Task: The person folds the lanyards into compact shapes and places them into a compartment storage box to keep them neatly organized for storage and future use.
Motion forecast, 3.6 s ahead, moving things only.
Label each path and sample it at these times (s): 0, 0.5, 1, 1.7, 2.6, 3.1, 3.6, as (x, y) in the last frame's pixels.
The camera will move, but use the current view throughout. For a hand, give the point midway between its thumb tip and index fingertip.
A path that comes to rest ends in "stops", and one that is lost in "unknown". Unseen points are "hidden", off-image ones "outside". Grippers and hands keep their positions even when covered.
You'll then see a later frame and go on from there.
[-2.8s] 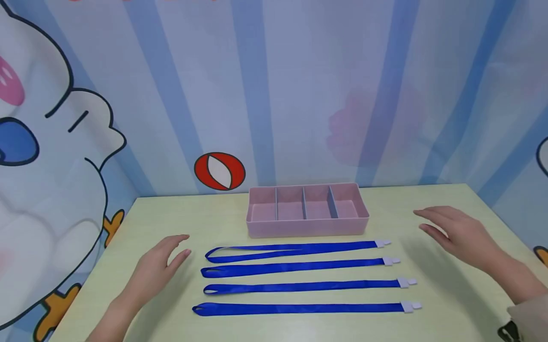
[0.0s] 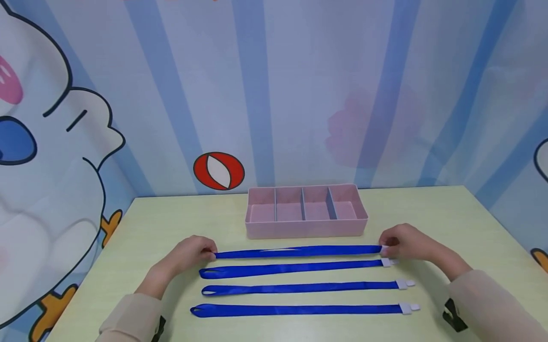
blue lanyard with white clip: (300, 251) (305, 243) (309, 233) (311, 218) (317, 214) (319, 224) (320, 234)
left hand: (220, 251) (219, 242) (217, 232) (215, 224) (224, 210) (233, 207) (246, 205)
right hand: (370, 245) (381, 234) (394, 224) (404, 205) (407, 187) (401, 182) (387, 184)

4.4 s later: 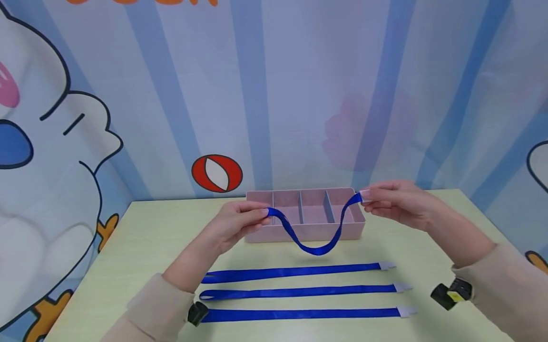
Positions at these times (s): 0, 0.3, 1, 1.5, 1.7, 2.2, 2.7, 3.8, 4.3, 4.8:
blue lanyard with white clip: (318, 251) (313, 253) (310, 248) (314, 236) (314, 237) (312, 237) (311, 238) (311, 216) (320, 223) (311, 212)
left hand: (268, 207) (275, 207) (297, 208) (304, 209) (303, 210) (303, 210) (296, 204) (271, 197) (271, 205) (264, 201)
right hand: (355, 193) (341, 196) (316, 204) (306, 205) (305, 202) (304, 201) (307, 207) (340, 240) (365, 237) (358, 216)

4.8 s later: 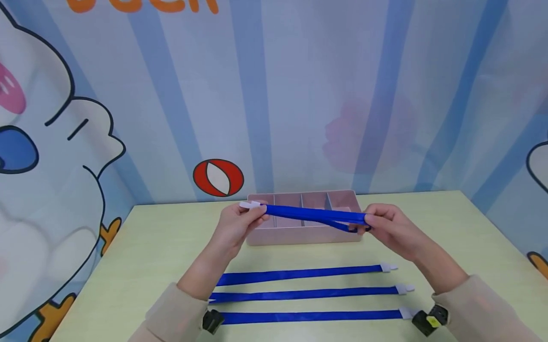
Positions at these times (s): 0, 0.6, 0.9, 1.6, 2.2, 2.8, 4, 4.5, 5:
blue lanyard with white clip: (311, 214) (310, 210) (309, 209) (310, 216) (314, 217) (316, 225) (317, 232) (315, 226) (309, 225)
left hand: (264, 204) (264, 203) (264, 204) (269, 212) (277, 212) (286, 213) (311, 224) (310, 222) (308, 220)
right hand: (358, 217) (354, 206) (352, 205) (352, 211) (355, 210) (344, 210) (316, 224) (316, 220) (310, 222)

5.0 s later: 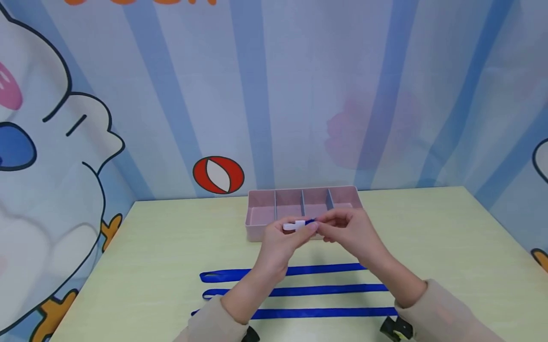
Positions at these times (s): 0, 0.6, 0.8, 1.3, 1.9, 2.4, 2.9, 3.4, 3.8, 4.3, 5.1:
blue lanyard with white clip: (309, 223) (319, 230) (317, 231) (320, 232) (324, 226) (320, 230) (319, 235) (321, 239) stops
left hand: (309, 218) (305, 222) (303, 221) (298, 224) (304, 229) (298, 226) (300, 228) (304, 235) (305, 233) (311, 233) (318, 232)
right hand: (310, 220) (322, 227) (326, 231) (338, 235) (337, 212) (334, 227) (336, 226) (340, 228) (338, 230) (340, 229) (325, 235)

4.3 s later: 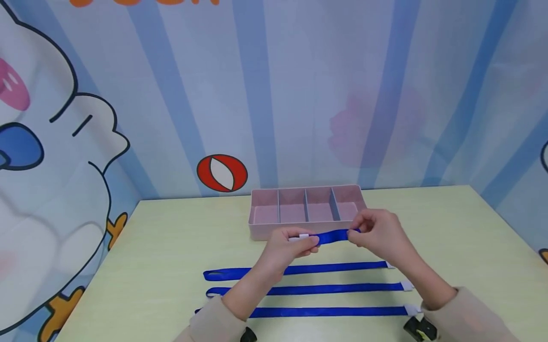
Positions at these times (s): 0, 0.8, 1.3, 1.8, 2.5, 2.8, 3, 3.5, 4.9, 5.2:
blue lanyard with white clip: (329, 237) (326, 237) (325, 236) (322, 236) (328, 239) (327, 241) (327, 241) (327, 241) (295, 218) (290, 213)
left hand: (314, 232) (322, 231) (320, 230) (324, 231) (320, 231) (319, 233) (319, 235) (318, 235) (288, 216) (283, 211)
right hand: (343, 228) (328, 234) (326, 231) (324, 232) (331, 229) (331, 231) (330, 231) (329, 232) (361, 197) (361, 195)

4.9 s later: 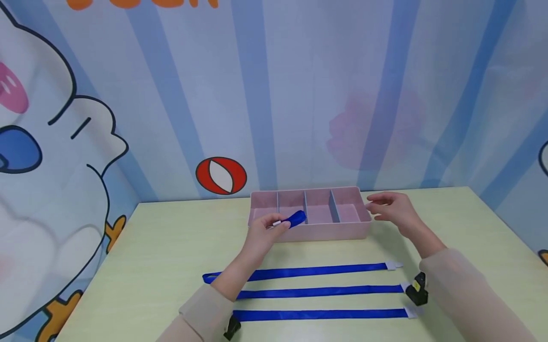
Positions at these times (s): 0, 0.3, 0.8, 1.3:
blue lanyard with white clip: (295, 219) (290, 215) (277, 202) (270, 198)
left hand: (287, 218) (282, 213) (272, 202) (266, 198)

